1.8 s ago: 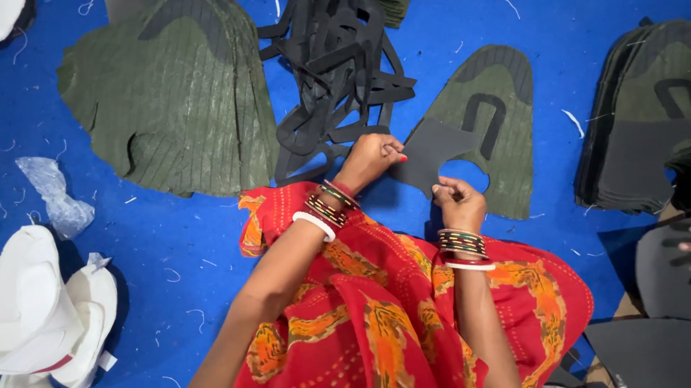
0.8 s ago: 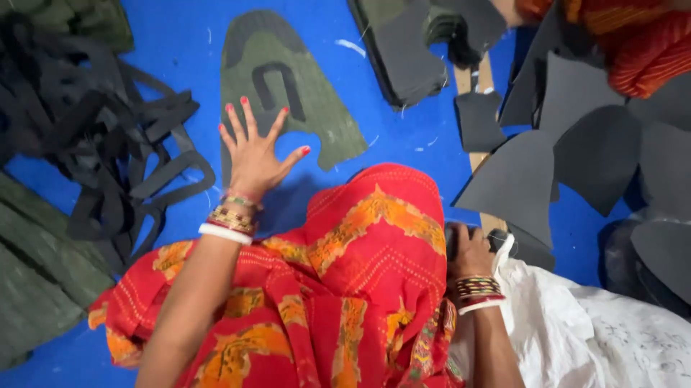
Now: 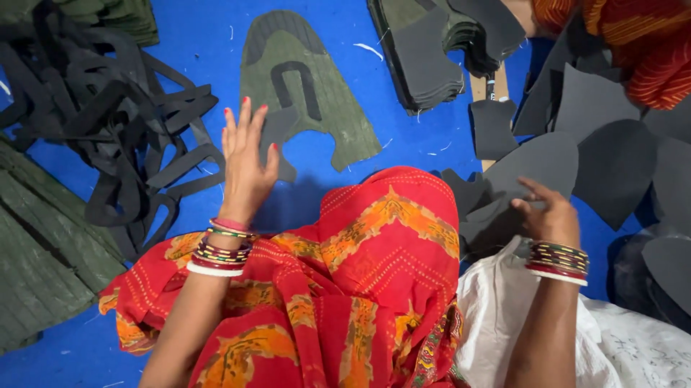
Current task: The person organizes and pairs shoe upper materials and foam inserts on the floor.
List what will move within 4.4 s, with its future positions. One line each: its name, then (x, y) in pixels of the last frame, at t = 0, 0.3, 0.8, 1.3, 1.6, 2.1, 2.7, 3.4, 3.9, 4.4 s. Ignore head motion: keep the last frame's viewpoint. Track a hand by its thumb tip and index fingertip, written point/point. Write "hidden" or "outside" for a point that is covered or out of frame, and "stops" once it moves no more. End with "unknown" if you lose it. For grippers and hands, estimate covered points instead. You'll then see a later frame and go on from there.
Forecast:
grey foam side panel: hidden hidden (484, 219) (535, 176) (530, 162) (354, 113) (337, 116) (333, 119) stops
left hand: (273, 148)/(263, 106) (279, 152)/(279, 120) (274, 153)/(279, 127) (293, 160)/(301, 143) (325, 175)/(327, 156) (343, 153)/(342, 145) (323, 173)/(306, 141) (325, 171)/(319, 152) (322, 171)/(318, 160) (323, 171)/(320, 161)
right hand: (510, 204)/(514, 184) (517, 202)/(516, 180) (472, 215)/(490, 184) (553, 181)/(558, 179) (550, 165)/(565, 156) (380, 119)/(383, 104) (368, 132)/(372, 124) (365, 135)/(367, 126) (360, 137)/(366, 126) (350, 133)/(354, 106)

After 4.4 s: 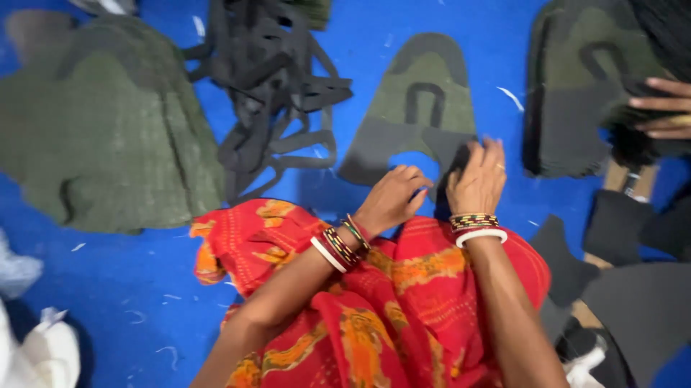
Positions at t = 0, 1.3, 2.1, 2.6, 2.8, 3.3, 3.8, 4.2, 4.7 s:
grey foam side panel: (451, 151) (442, 162) stops
green ribbed shoe upper: (97, 129) (42, 163) (4, 135) (29, 137) (17, 144) outside (378, 131) (474, 160) (465, 57)
left hand: (427, 195)/(428, 185) (152, 137)/(102, 111) (65, 122)/(65, 124) (72, 123)/(76, 125) (4, 120)/(1, 119) unknown
right hand: (463, 168)/(479, 143) (352, 172)/(358, 135) (231, 179)/(223, 164) (138, 197)/(102, 144) (177, 176)/(127, 153) (206, 201)/(173, 188) (403, 158)/(381, 94) (542, 165)/(515, 96) (509, 115)/(531, 71)

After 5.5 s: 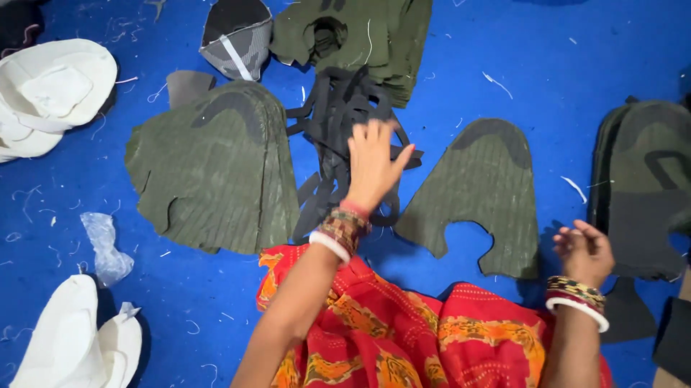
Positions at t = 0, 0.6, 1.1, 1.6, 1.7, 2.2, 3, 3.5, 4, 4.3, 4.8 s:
black U-shaped eyelet piece: hidden (330, 100) (461, 200) (504, 191) (539, 195) (507, 195) (489, 186) (488, 183) (494, 176) stops
black U-shaped eyelet piece: hidden (327, 105) (450, 206) (433, 213) (382, 189) (379, 170) (379, 170) (379, 170) hidden hidden hidden
grey foam side panel: hidden hidden hidden hidden hidden hidden hidden hidden outside outside (673, 304)
left hand: (412, 147)/(395, 126) (311, 85)/(313, 60) (446, 180)/(456, 169) (403, 223)/(416, 224) (360, 184)/(375, 175) (474, 181)/(478, 174) (473, 174)/(479, 166) (471, 180)/(475, 170) (452, 234)/(464, 201) (447, 232)/(455, 222) (454, 229)/(462, 213)
right hand: (574, 229)/(579, 222) (541, 228)/(540, 221) (459, 222)/(452, 216) (508, 212)/(505, 208) (533, 214)/(531, 210) (517, 209)/(522, 196) (503, 192)/(512, 176) (498, 187)/(510, 162) (461, 246)/(476, 224) (622, 381)/outside (673, 321)/(675, 323)

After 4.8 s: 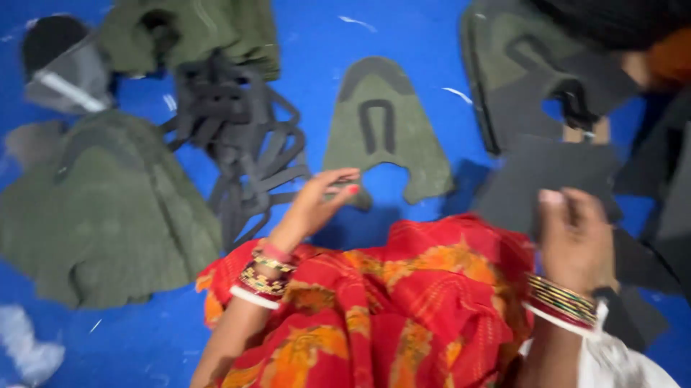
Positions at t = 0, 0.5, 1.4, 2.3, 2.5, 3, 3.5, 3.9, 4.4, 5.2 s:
grey foam side panel: (540, 183) (352, 164) (351, 172) (334, 176) (339, 168) (339, 170) (335, 176) stops
grey foam side panel: hidden hidden hidden hidden hidden (563, 318) (561, 210) (419, 166) (420, 156) (410, 164)
left hand: (354, 192)/(356, 174) (323, 184)/(320, 179) (324, 189)/(319, 184) (376, 190)/(363, 150) (381, 197)/(367, 150) (376, 191)/(363, 149) (422, 211)/(419, 178) (393, 192)/(392, 180) (400, 188)/(398, 176) (396, 209)/(391, 185)
right hand: (548, 196)/(551, 196) (368, 195)/(367, 187) (372, 197)/(371, 191) (406, 202)/(414, 196) (562, 254)/(567, 248) (549, 300)/(589, 295) (610, 201)/(603, 203) (562, 267)/(595, 261) (444, 173)/(444, 165) (435, 173)/(437, 165)

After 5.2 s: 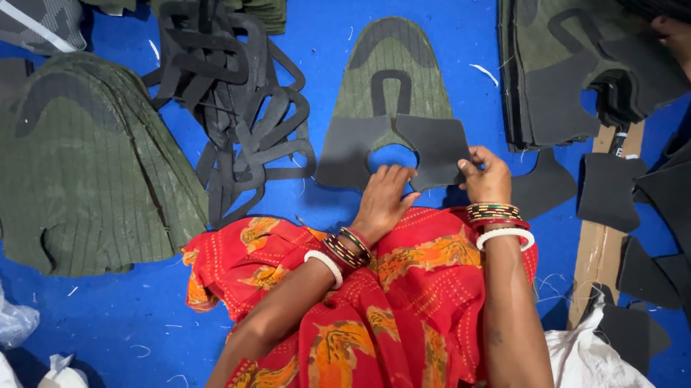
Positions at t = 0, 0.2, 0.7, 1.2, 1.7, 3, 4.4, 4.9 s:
grey foam side panel: (435, 149) (436, 148) (436, 146) (438, 143) (434, 174) (435, 185) stops
green ribbed shoe upper: (70, 167) (70, 167) (70, 167) (70, 167) (70, 167) (32, 227) outside (6, 374)
left hand: (417, 196)/(415, 171) (418, 195)/(415, 179) (418, 194)/(413, 180) (423, 195)/(418, 179) (403, 174)/(397, 133) (133, 156)/(97, 151) outside (140, 273)/(126, 272)
right hand: (460, 161)/(463, 152) (459, 162)/(463, 154) (457, 160)/(469, 150) (461, 162)/(480, 141) (400, 175)/(407, 131) (415, 163)/(421, 149) (187, 192)/(137, 156) (235, 301)/(177, 224)

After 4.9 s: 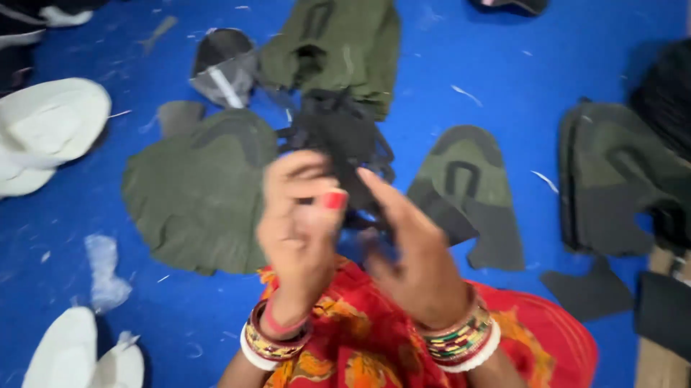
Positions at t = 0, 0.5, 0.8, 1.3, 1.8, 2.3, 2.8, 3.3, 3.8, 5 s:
green ribbed shoe upper: (356, 172) (537, 216) (506, 203) (489, 177) (483, 184) (481, 192) stops
grey foam side panel: (592, 291) (592, 291) (592, 291) (592, 291) (592, 291) (615, 298) (579, 254) (451, 217) (445, 220) (364, 269)
black U-shaped eyelet piece: hidden hidden hidden hidden hidden hidden (424, 179) (424, 179) (424, 179) (456, 164)
left hand: (338, 196)/(332, 192) (453, 205)/(463, 197) (458, 195)/(463, 158) (446, 196)/(447, 160) (440, 195)/(437, 187) (412, 194)/(416, 183) (406, 188)/(406, 179) (421, 223)/(420, 216) (418, 219)/(417, 213) (374, 208)/(380, 181)
right hand: (370, 241)/(367, 175) (596, 217)/(579, 185) (559, 221)/(561, 198) (512, 222)/(526, 198) (514, 220)/(524, 209) (611, 310)/(655, 284) (579, 273)/(621, 259) (456, 248)/(456, 240) (455, 251)/(457, 244) (482, 164)/(489, 161)

